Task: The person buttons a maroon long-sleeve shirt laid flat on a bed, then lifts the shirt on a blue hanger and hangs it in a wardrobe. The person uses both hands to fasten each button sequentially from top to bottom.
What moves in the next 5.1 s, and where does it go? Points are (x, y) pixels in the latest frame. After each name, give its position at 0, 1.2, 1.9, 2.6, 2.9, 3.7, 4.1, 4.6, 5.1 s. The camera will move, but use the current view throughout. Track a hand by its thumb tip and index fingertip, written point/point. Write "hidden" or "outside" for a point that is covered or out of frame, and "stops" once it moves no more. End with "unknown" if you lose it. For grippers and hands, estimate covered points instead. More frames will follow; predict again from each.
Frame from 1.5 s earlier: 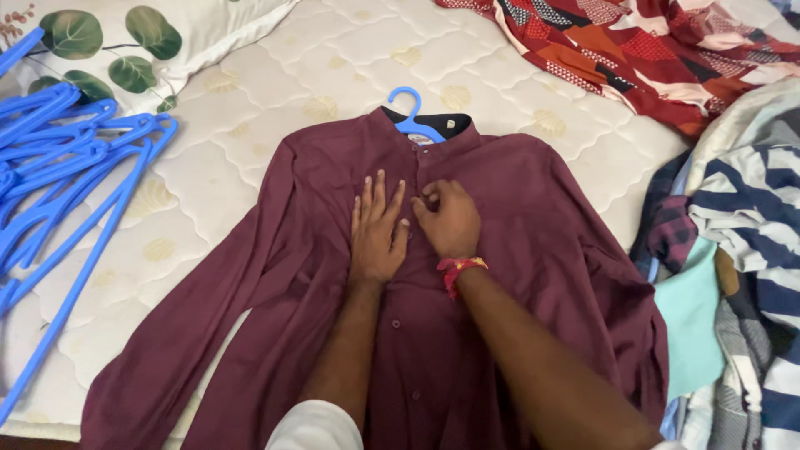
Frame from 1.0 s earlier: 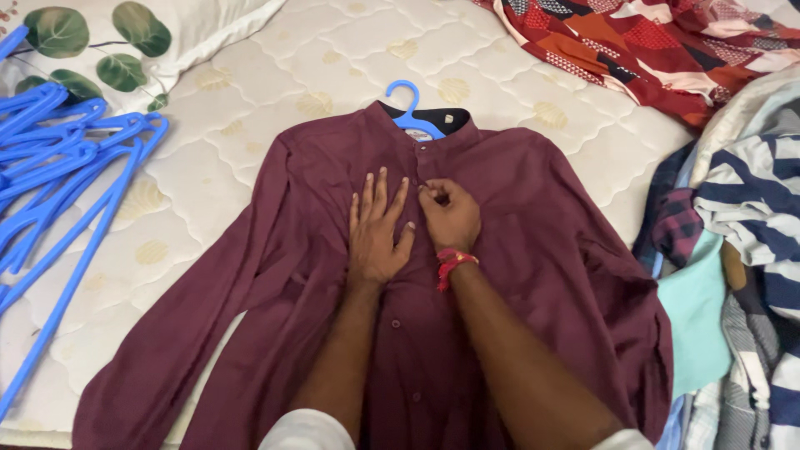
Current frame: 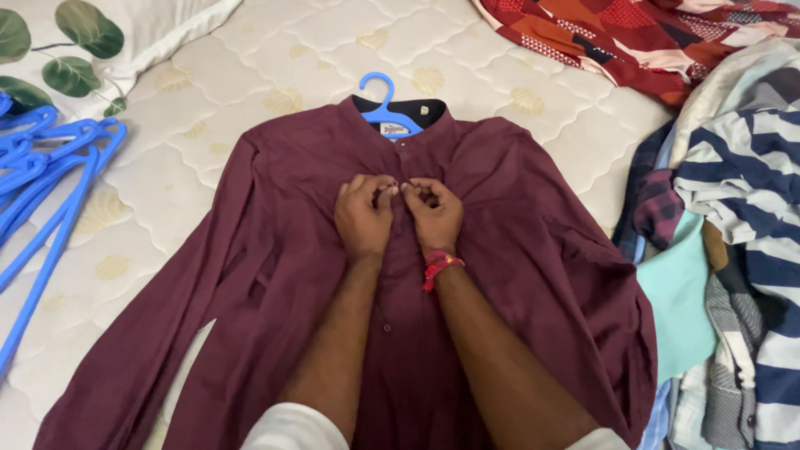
left hand: (391, 188)/(388, 179) (391, 194)/(388, 184) (393, 191)/(389, 183) (391, 192)/(385, 183) (393, 193)/(387, 186) (395, 195)/(387, 184) (389, 188)/(386, 180) (386, 202)/(381, 188) (395, 233)/(386, 228)
right hand: (405, 187)/(410, 183) (403, 197)/(401, 190) (402, 197)/(401, 192) (401, 197)/(402, 193) (404, 195)/(403, 195) (406, 194)/(403, 195) (410, 191)/(406, 189) (415, 196)/(410, 185) (413, 236)/(427, 220)

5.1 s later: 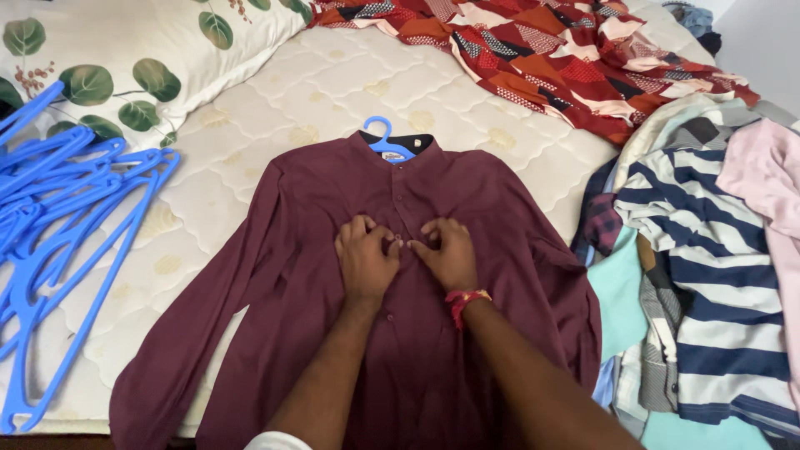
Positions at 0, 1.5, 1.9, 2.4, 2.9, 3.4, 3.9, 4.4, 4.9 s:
left hand: (398, 242)/(390, 237) (406, 250)/(404, 244) (404, 254)/(402, 248) (404, 253)/(402, 253) stops
right hand: (413, 246)/(426, 231) (419, 249)/(412, 245) (416, 254)/(411, 250) (412, 260)/(409, 258) (413, 259)/(409, 257) (417, 258)/(412, 260) (417, 259)/(411, 262) (415, 259)/(409, 257) (413, 258)/(408, 253)

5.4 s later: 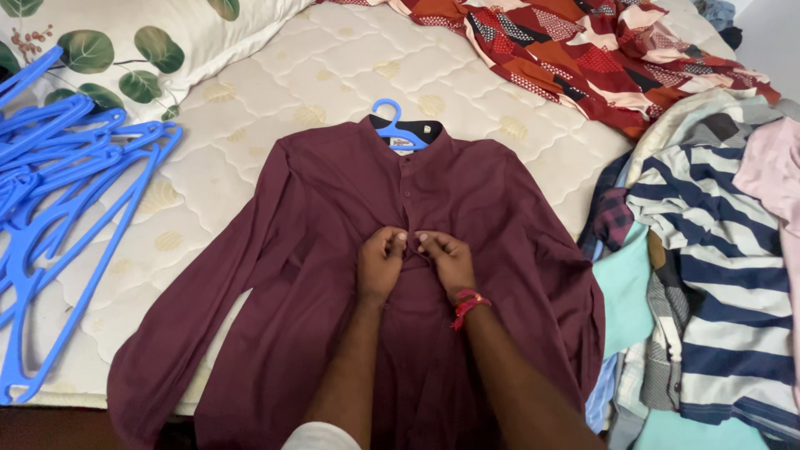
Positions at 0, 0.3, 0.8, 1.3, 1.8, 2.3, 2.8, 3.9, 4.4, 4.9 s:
left hand: (403, 234)/(405, 235) (399, 234)/(401, 229) (400, 277)/(387, 272) (392, 284)/(386, 283) (422, 315)/(418, 306) (406, 288)/(411, 277) (402, 294)/(403, 281) (412, 297)/(408, 282) stops
right hand: (424, 238)/(417, 235) (427, 242)/(420, 233) (426, 276)/(440, 257) (446, 276)/(451, 269) (429, 296)/(432, 284) (419, 285)/(427, 278) (421, 288)/(426, 278) (423, 288)/(418, 284) (420, 294)/(416, 289) (416, 295)/(417, 292)

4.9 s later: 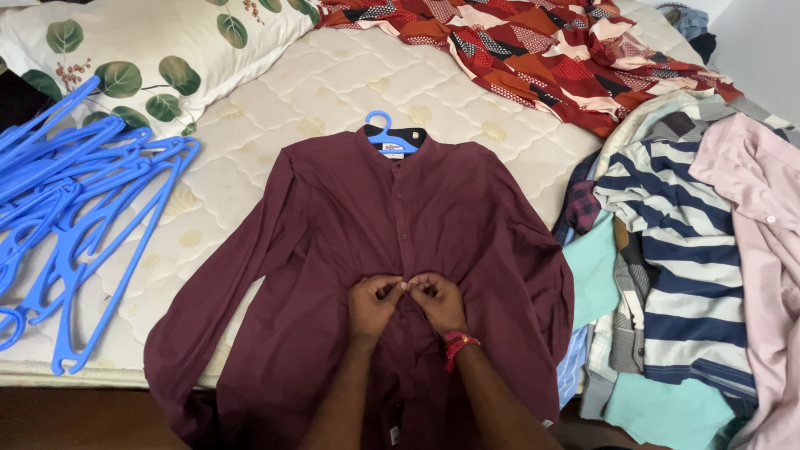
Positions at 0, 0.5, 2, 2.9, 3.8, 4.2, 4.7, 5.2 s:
left hand: (404, 285)/(400, 275) (401, 286)/(398, 283) (403, 309)/(401, 280) (408, 316)/(402, 310) (407, 331)/(408, 307) (404, 334)/(405, 300) (407, 332)/(405, 300) (408, 329)/(404, 313)
right hand: (408, 288)/(409, 285) (414, 287)/(411, 287) (422, 285)/(417, 273) (437, 301)/(437, 304) (432, 312)/(433, 301) (434, 321)/(424, 315) (407, 321)/(414, 314) (416, 318)/(417, 316)

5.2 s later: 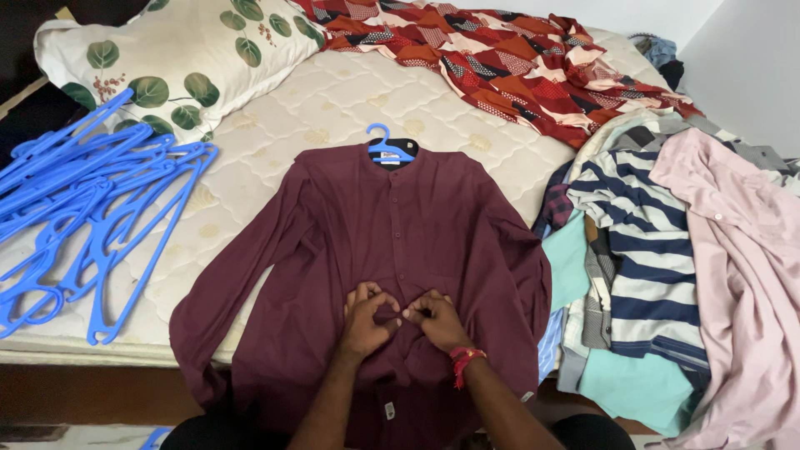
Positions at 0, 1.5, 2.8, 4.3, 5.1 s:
left hand: (399, 325)/(396, 310) (399, 334)/(394, 319) (402, 328)/(402, 323) (400, 328)/(395, 327) (401, 330)/(396, 327)
right hand: (407, 315)/(408, 313) (414, 327)/(418, 321) (410, 329)/(409, 320) (407, 331)/(406, 326) (412, 329)/(407, 331)

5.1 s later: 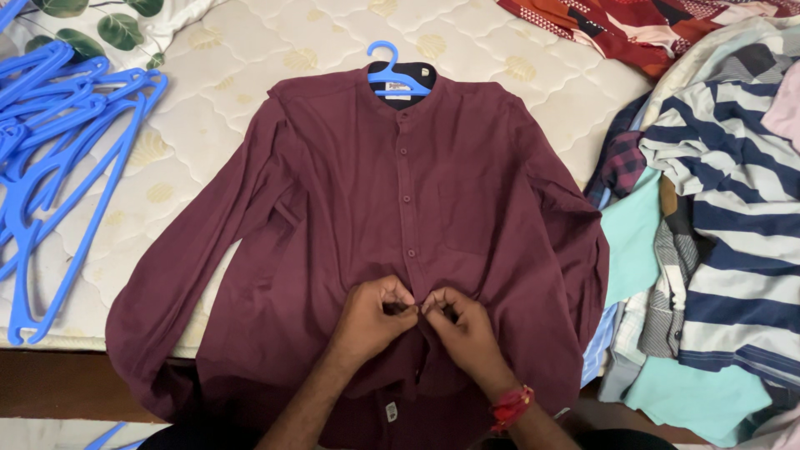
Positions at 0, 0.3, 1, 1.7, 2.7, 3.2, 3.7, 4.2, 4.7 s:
left hand: (417, 311)/(410, 308) (417, 311)/(411, 307) (417, 300)/(416, 295) (422, 302)/(419, 294) (418, 306)/(413, 300) (417, 321)/(406, 311) (431, 348)/(423, 336) (417, 333)/(408, 330) (340, 260)/(324, 240)
right hand: (430, 308)/(424, 310) (431, 308)/(426, 312) (432, 302)/(427, 302) (435, 302)/(429, 301) (428, 308)/(426, 295) (435, 319)/(439, 303) (446, 336)/(454, 325) (457, 341)/(458, 332) (522, 278)/(547, 260)

